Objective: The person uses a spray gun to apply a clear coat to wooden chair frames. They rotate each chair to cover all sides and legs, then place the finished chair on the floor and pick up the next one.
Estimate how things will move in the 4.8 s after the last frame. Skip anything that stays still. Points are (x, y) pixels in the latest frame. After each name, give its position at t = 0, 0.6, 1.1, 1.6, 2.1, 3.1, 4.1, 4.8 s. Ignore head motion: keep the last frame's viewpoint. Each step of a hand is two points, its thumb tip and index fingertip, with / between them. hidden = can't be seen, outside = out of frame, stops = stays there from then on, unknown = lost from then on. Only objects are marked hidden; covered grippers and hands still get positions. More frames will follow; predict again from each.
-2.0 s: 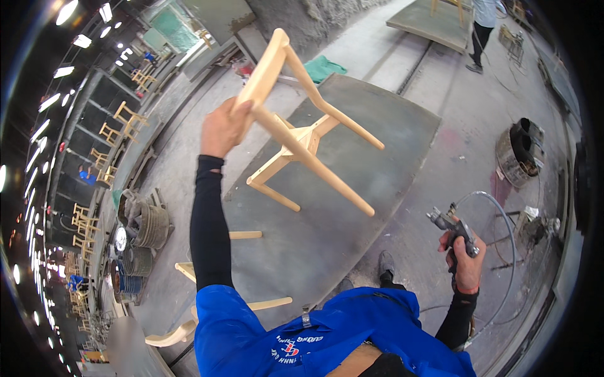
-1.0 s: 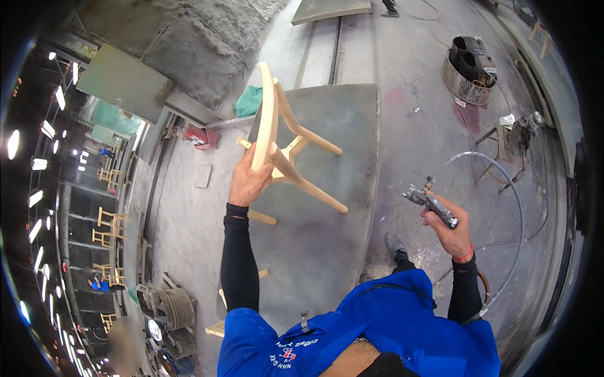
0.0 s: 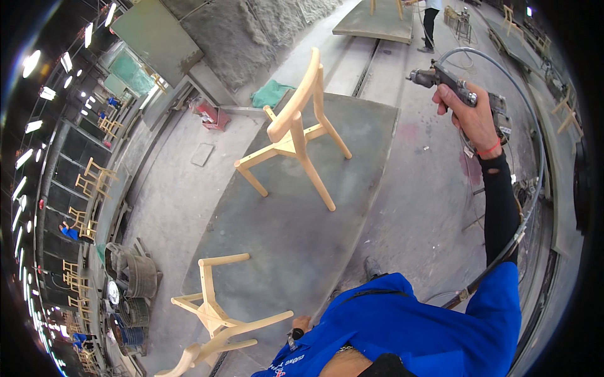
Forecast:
light wooden chair frame: (213, 320) (213, 320) (216, 315) (228, 324) (208, 318) (213, 305) (219, 301) (225, 313)
metal spray gun with hose: (445, 81) (393, 184) (354, 216) (362, 237) (340, 296) (353, 271) (379, 246) (297, 245)
left hand: (313, 321)/(309, 315) (232, 342)/(221, 336) (199, 327)/(199, 335) (237, 376)/(236, 375) (130, 340)/(134, 335) (132, 330)/(130, 329) (130, 336)/(129, 332) (138, 363)/(136, 356)
right hand: (439, 87)/(435, 90) (392, 186)/(391, 186) (356, 221)/(349, 217) (360, 244)/(358, 240) (345, 310)/(340, 284) (354, 281)/(352, 264) (380, 251)/(376, 243) (295, 252)/(289, 242)

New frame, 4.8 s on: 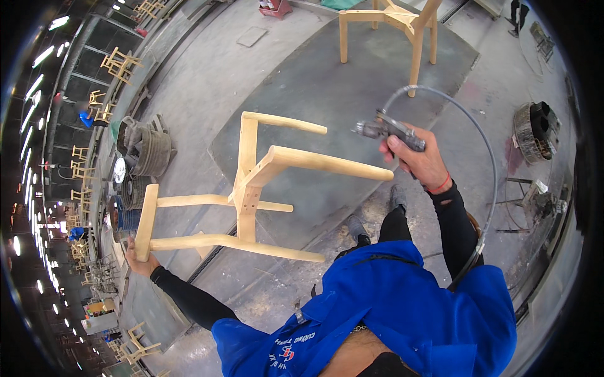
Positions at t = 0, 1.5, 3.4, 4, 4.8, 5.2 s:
light wooden chair frame: (244, 200) (254, 150) (271, 144) (279, 125) (282, 120) (290, 112)
metal spray gun with hose: (392, 132) (340, 141) (450, 143) (429, 101) (467, 127) (392, 90)
left hand: (130, 253)/(130, 245) (131, 170)/(134, 169) (129, 168)/(138, 159) (145, 150)/(155, 148) (153, 142)/(161, 142) (159, 138)/(164, 139)
right hand: (391, 138)/(380, 127) (335, 147)/(337, 135) (457, 146)/(439, 144) (446, 107)/(416, 97) (476, 126)/(459, 125) (403, 96)/(384, 88)

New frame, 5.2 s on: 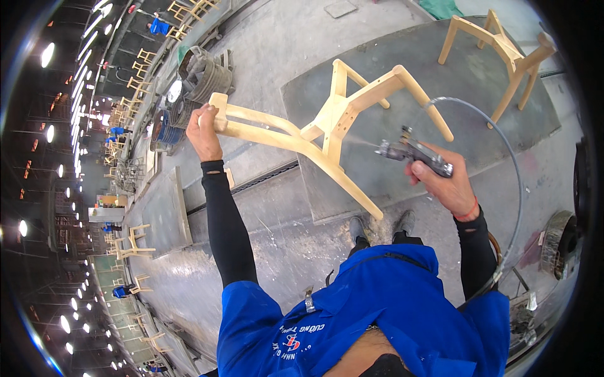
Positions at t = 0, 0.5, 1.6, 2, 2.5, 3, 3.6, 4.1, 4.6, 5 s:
light wooden chair frame: (332, 119) (362, 129) (373, 90) (373, 90) (373, 90) (373, 90) (373, 90) (373, 90) (373, 90) (379, 88)
metal spray gun with hose: (413, 154) (455, 165) (462, 193) (476, 164) outside outside (540, 165) (503, 218) (521, 204) (518, 209)
left hand: (209, 109)/(214, 109) (302, 177)/(297, 178) (306, 191)/(305, 186) (347, 252)/(347, 249) (346, 235)/(348, 235) (350, 213)/(354, 213) (352, 226)/(354, 219) (352, 195)/(351, 196) (386, 175)/(380, 174) (439, 134)/(408, 117)
right hand: (416, 167)/(410, 147) (454, 173)/(449, 157) (457, 203)/(458, 182) (488, 197)/(469, 141) outside outside (540, 196)/(537, 156) (501, 217)/(497, 218) (524, 207)/(515, 205) (518, 211)/(511, 209)

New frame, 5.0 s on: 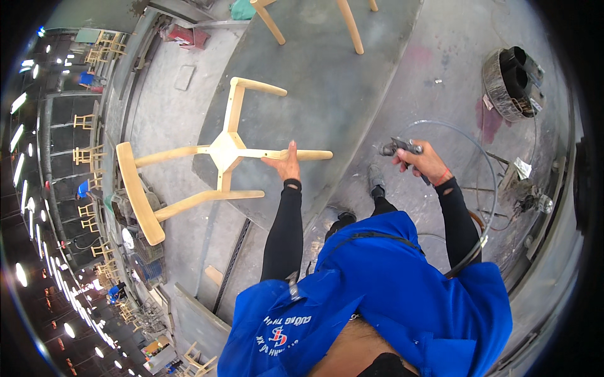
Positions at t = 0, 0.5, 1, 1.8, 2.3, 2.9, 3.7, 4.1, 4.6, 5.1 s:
light wooden chair frame: (225, 152) (223, 160) (206, 161) (208, 155) stops
metal spray gun with hose: (401, 147) (427, 141) (358, 197) (424, 146) (329, 141) (295, 167) (377, 169) (424, 195) (416, 166) (341, 161)
left hand: (290, 145)/(258, 155) (278, 195)/(253, 190) (215, 209)/(219, 198) (220, 195)/(215, 192) (207, 198)/(211, 193) (204, 198)/(211, 191) (205, 189)/(211, 180) (199, 186)/(207, 175) (201, 188)/(209, 175) (263, 176)/(244, 175)
right hand: (399, 151)/(396, 151) (426, 154)/(420, 135) (362, 216)/(350, 183) (418, 153)/(418, 151) (328, 151)/(325, 135) (295, 175)/(291, 171) (379, 179)/(369, 164) (433, 206)/(421, 184) (420, 184)/(413, 148) (349, 183)/(341, 145)

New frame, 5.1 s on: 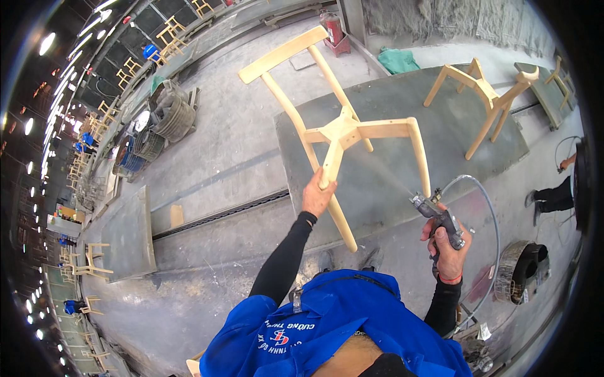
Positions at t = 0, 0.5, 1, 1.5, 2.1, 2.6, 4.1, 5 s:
light wooden chair frame: (340, 130) (356, 153) (375, 137) (383, 131) (383, 131) (383, 131) (383, 131) (411, 129)
metal spray gun with hose: (437, 215) (472, 223) (492, 242) (439, 279) (414, 273) (395, 283) (386, 274) (447, 284)
left hand: (336, 183)/(318, 169) (347, 229)/(342, 210) (321, 185)/(323, 168) (310, 165)/(302, 150) (301, 254)/(305, 245) (309, 240)/(308, 235) (299, 251)/(301, 246) (402, 175)/(390, 169)
right hand: (439, 229)/(437, 207) (471, 231)/(474, 215) (492, 254)/(495, 234) (436, 280)/(436, 275) (409, 274)/(414, 267) (388, 283)/(402, 273) (377, 284)/(393, 267) (444, 285)/(445, 278)

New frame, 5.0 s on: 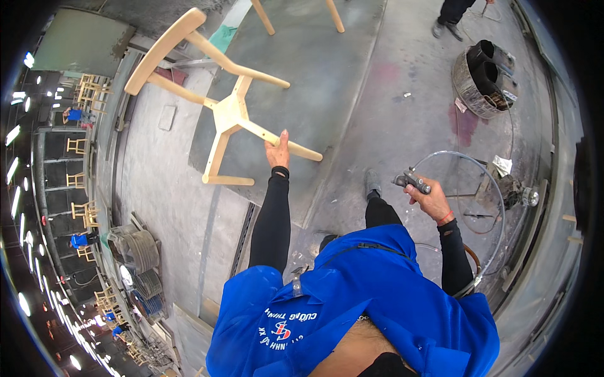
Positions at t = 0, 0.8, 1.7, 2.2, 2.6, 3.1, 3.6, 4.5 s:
light wooden chair frame: (229, 113) (215, 110) (208, 102) (206, 101) (212, 93) (213, 92) (210, 89) (204, 74)
metal spray gun with hose: (412, 182) (382, 149) (418, 120) (412, 158) (364, 130) (277, 130) (290, 89) (275, 54)
left hand: (284, 135)/(274, 139) (216, 176)/(217, 174) (192, 159)/(199, 161) (173, 154)/(189, 152) (181, 152)/(190, 154) (193, 160)/(193, 160) (193, 155)/(194, 155) (215, 141)/(212, 141)
right hand: (407, 188)/(405, 178) (390, 165)/(376, 139) (420, 130)/(412, 116) (413, 165)/(405, 154) (365, 138)/(358, 135) (273, 136)/(273, 133) (287, 98)/(288, 85) (270, 63)/(271, 51)

